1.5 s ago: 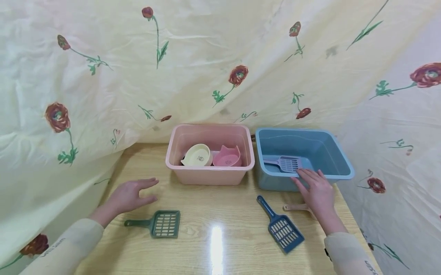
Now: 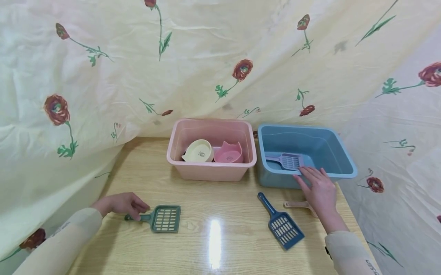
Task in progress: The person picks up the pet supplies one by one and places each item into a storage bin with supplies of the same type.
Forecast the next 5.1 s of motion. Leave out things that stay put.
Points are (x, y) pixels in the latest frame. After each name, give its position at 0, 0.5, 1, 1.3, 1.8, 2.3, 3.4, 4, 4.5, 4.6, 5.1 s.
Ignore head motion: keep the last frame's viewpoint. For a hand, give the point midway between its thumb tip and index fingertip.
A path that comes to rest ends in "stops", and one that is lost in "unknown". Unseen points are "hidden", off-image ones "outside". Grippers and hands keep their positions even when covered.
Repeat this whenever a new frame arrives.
green litter scoop: (163, 219) (163, 219) (163, 219) (162, 218) (164, 218) (165, 213) (189, 190) (212, 175) (225, 154) (226, 151) (238, 135)
left hand: (150, 215) (152, 217) (153, 219) (154, 217) (156, 213) (157, 206) (180, 183) (201, 172) (212, 163) (214, 162) (230, 152)

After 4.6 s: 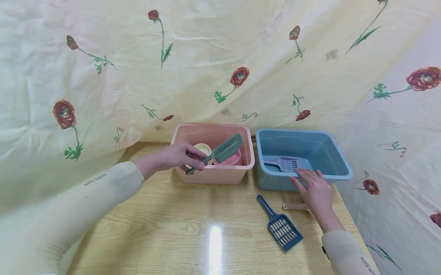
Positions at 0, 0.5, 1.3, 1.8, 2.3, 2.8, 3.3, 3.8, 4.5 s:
green litter scoop: (223, 151) (235, 136) (279, 114) (278, 126) (270, 160) stops
left hand: (213, 163) (228, 154) (279, 133) (283, 142) (281, 148) (277, 144) (248, 153) (205, 160) (199, 165)

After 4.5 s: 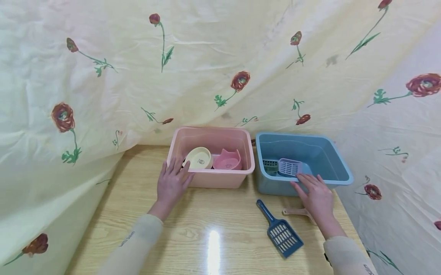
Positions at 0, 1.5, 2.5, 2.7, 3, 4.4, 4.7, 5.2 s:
right hand: (300, 179) (301, 179) (298, 184) (290, 189) (277, 200) (271, 207) (270, 208) (269, 211)

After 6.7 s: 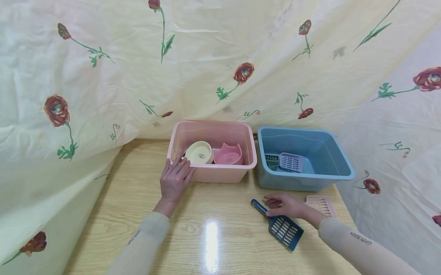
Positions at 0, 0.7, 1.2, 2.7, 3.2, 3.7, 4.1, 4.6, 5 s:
dark blue litter scoop: (280, 227) (280, 226) (279, 227) (280, 222) (280, 222) (278, 221) (274, 212) (258, 216) (253, 213)
right hand: (273, 206) (269, 207) (268, 215) (272, 219) (267, 219) (264, 222) (264, 222) (256, 218) (247, 210)

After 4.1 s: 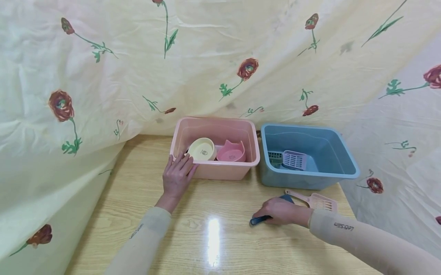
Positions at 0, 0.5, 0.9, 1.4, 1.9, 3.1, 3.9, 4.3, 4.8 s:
dark blue litter scoop: (276, 210) (261, 213) (255, 211) (249, 203) (253, 179) (294, 147) (287, 161) stops
right hand: (266, 220) (259, 216) (249, 208) (252, 189) (265, 155) (307, 123) (300, 142) (305, 165) (314, 192)

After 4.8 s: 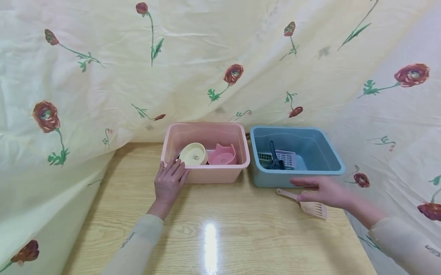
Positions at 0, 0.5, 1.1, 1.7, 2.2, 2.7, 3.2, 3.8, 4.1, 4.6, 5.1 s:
right hand: (301, 189) (301, 195) (297, 197) (299, 198) (295, 196) (295, 196) (296, 198) (294, 199) (294, 200) (294, 199) (306, 200)

